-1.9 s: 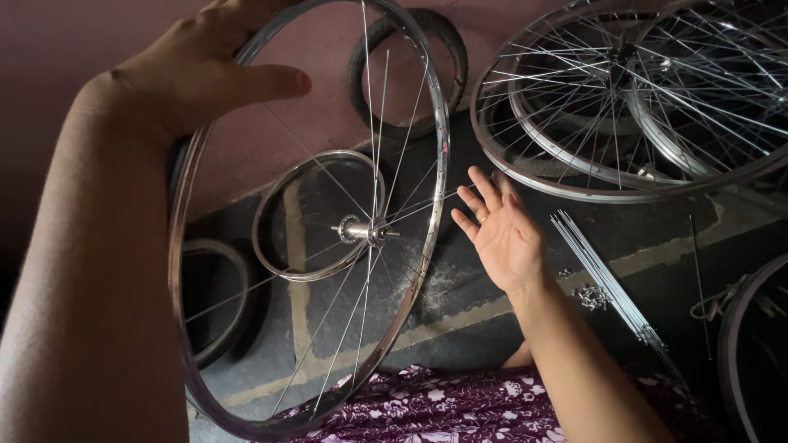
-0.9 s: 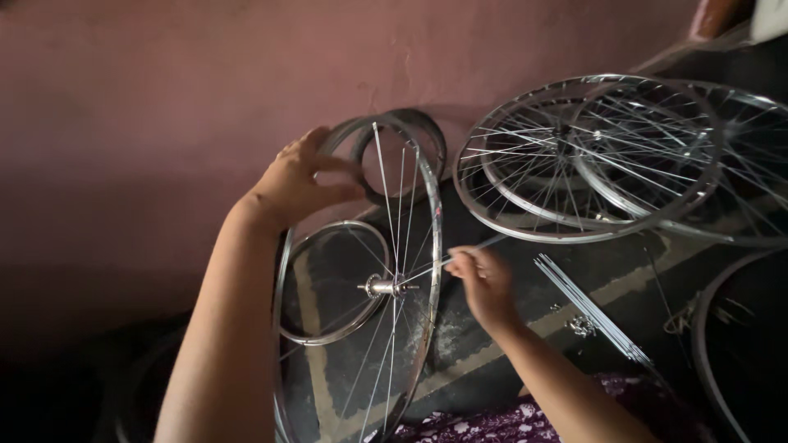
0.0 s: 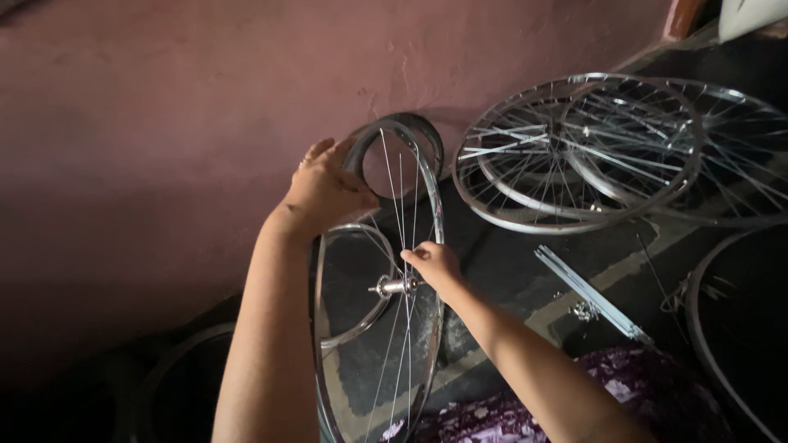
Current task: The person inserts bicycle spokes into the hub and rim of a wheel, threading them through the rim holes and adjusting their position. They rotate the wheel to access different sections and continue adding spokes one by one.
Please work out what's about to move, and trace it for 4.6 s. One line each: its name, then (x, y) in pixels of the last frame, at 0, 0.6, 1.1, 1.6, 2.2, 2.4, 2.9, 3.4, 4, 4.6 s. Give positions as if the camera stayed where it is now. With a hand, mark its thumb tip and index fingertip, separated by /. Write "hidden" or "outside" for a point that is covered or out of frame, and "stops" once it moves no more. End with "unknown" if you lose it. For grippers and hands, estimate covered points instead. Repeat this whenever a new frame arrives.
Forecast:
left hand: (374, 206)/(369, 191) (376, 179)/(371, 161) (367, 153)/(335, 104) (364, 408)/(302, 382) (362, 314)/(326, 249) (345, 293)/(317, 233) (332, 281)/(307, 222) (328, 290)/(303, 229) (325, 312)/(300, 242) (289, 331)/(289, 241)
right hand: (399, 250)/(410, 256) (392, 295)/(390, 289) (406, 262)/(403, 259) (413, 276)/(409, 273) (418, 283)/(401, 266) (412, 268)/(394, 240) (397, 267)/(380, 245) (393, 271)/(377, 256) (387, 272)/(376, 265) (360, 274)/(358, 273)

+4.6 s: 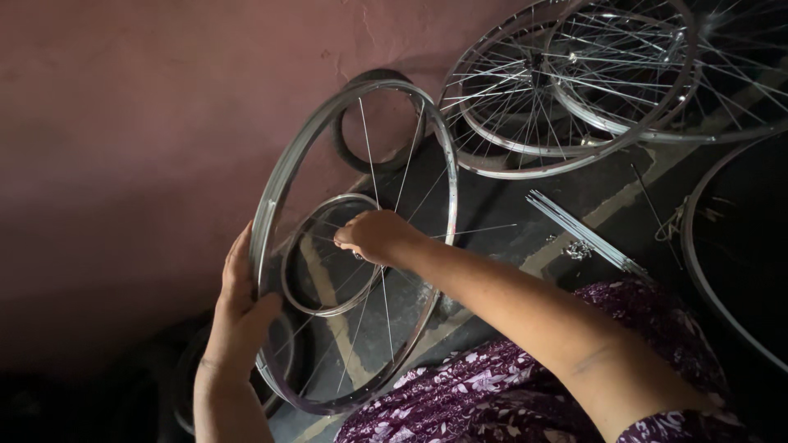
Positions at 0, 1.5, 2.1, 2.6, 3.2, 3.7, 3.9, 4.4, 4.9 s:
partly laced silver bicycle wheel: (359, 249) (360, 256) (369, 247) (372, 263) (381, 249) (385, 248) (384, 247) (378, 237) (384, 232)
left hand: (272, 308)/(257, 225) (280, 316)/(216, 278) (314, 371)/(288, 356) (296, 240)/(271, 224) (318, 212)/(289, 193) (318, 213)/(290, 193) (312, 209)/(286, 190) (309, 179)/(286, 165) (314, 164)/(292, 152)
right hand: (343, 245)/(343, 244) (440, 222)/(438, 218) (448, 219)/(444, 217) (437, 230)/(430, 223) (379, 219)/(359, 189) (453, 160)/(471, 129) (488, 167)/(532, 144) (423, 290)/(410, 292) (427, 206)/(413, 205)

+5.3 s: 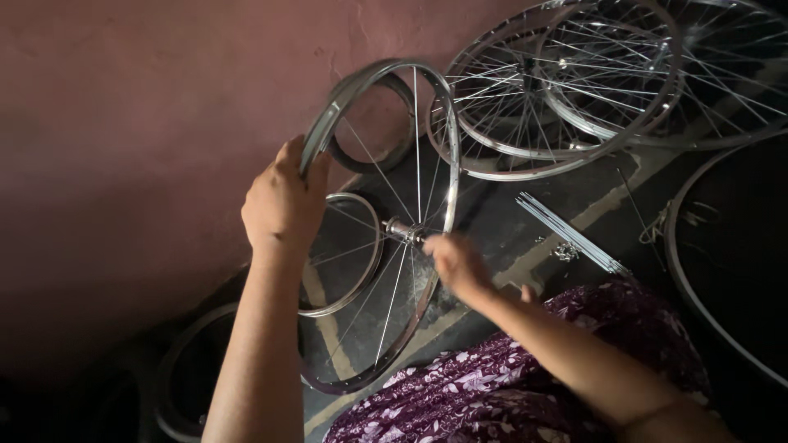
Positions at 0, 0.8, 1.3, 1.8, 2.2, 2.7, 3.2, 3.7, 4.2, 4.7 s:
left hand: (324, 156)/(300, 141) (321, 157)/(297, 142) (319, 156)/(295, 143) (329, 159)/(308, 143) (333, 160)/(308, 142) (325, 163)/(301, 147) (336, 168)/(309, 147) (320, 185)/(294, 165) (328, 189)/(299, 172) (315, 228)/(286, 206)
right hand: (436, 240)/(428, 236) (440, 279)/(414, 257) (396, 289)/(385, 287) (398, 187)/(391, 157) (398, 198)/(383, 156) (398, 212)/(376, 165) (385, 193)/(379, 168) (394, 188)/(403, 163) (410, 198)/(408, 201) (381, 195)/(373, 190)

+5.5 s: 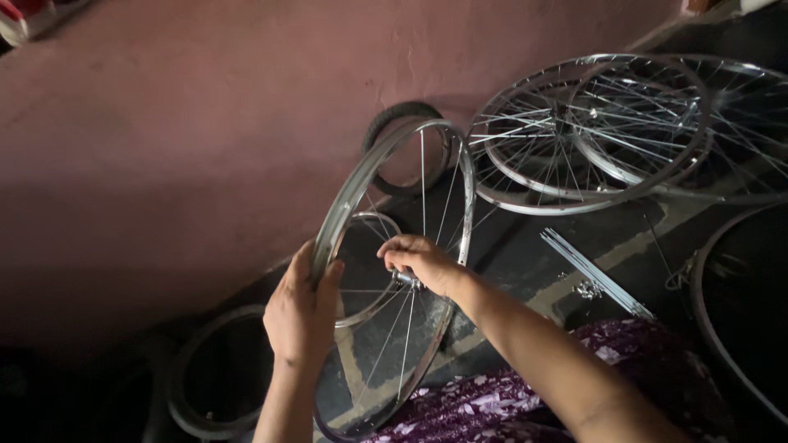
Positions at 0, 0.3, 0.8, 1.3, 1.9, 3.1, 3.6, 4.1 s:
partly laced silver bicycle wheel: (394, 278) (388, 264) (417, 243) (417, 235) (416, 222) (395, 242) (419, 247) (445, 256)
left hand: (338, 266)/(313, 241) (340, 300)/(308, 284) (402, 278)/(363, 248) (385, 302)/(384, 289) (395, 308)/(386, 288) (360, 287)/(360, 275) (472, 251)/(458, 245) (494, 300)/(507, 298)
right hand: (385, 252)/(376, 249) (384, 229)/(373, 227) (413, 237)/(400, 235) (503, 225)/(488, 207) (554, 255)/(559, 259) (510, 285)/(503, 283) (499, 393)/(503, 388) (536, 428)/(541, 426)

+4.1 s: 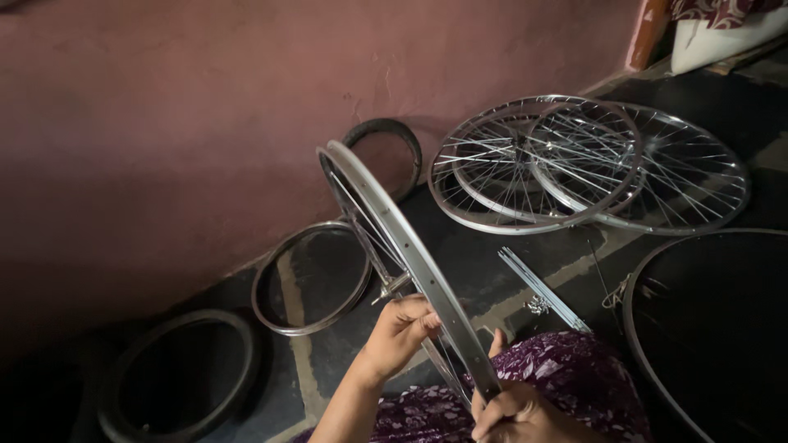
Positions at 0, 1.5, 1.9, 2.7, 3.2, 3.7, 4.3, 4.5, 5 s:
left hand: (445, 317)/(457, 316) (437, 281)/(442, 281) (434, 281)/(439, 278) (428, 278)/(438, 275) (423, 275)/(437, 270) (424, 281)/(432, 269) (419, 285)/(428, 285) (417, 291)/(424, 286) (418, 291)/(422, 284)
right hand: (475, 439)/(480, 437) (474, 291)/(467, 280) (439, 284)/(433, 270) (435, 288)/(428, 276) (438, 286)/(428, 269) (438, 292)/(432, 274) (478, 373)/(480, 355) (474, 381)/(476, 366) (474, 396)/(473, 383)

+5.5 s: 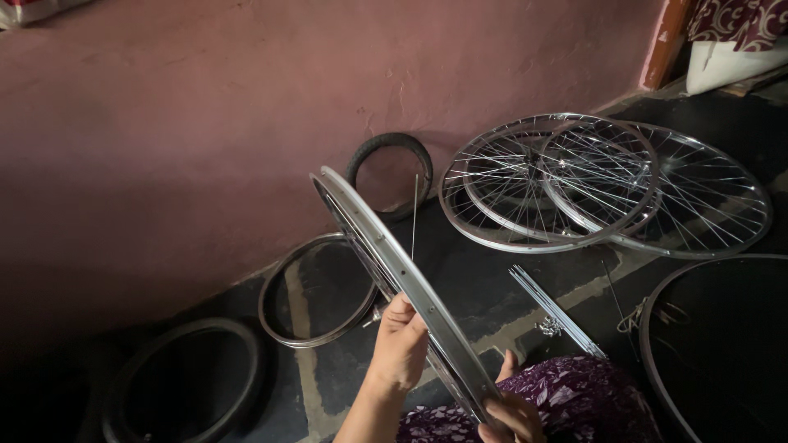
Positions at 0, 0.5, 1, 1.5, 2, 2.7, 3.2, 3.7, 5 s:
partly laced silver bicycle wheel: (404, 298) (409, 295) (409, 298) (408, 295) (395, 279) (356, 286) (361, 286) (360, 288) (358, 292)
left hand: (428, 310)/(431, 304) (427, 302)/(438, 307) (433, 307)/(436, 306) (432, 304)/(439, 304) (390, 296)/(388, 261) (279, 363)/(280, 285) (301, 372)/(303, 297) (300, 369)/(301, 294) (299, 373)/(297, 296)
right hand: (486, 431)/(482, 420) (488, 434)/(481, 422) (484, 424)/(484, 414) (485, 422)/(484, 413) (440, 417)/(432, 404) (423, 270)/(439, 247) (373, 279)/(368, 250) (388, 366)/(385, 361) (360, 282)/(332, 250)

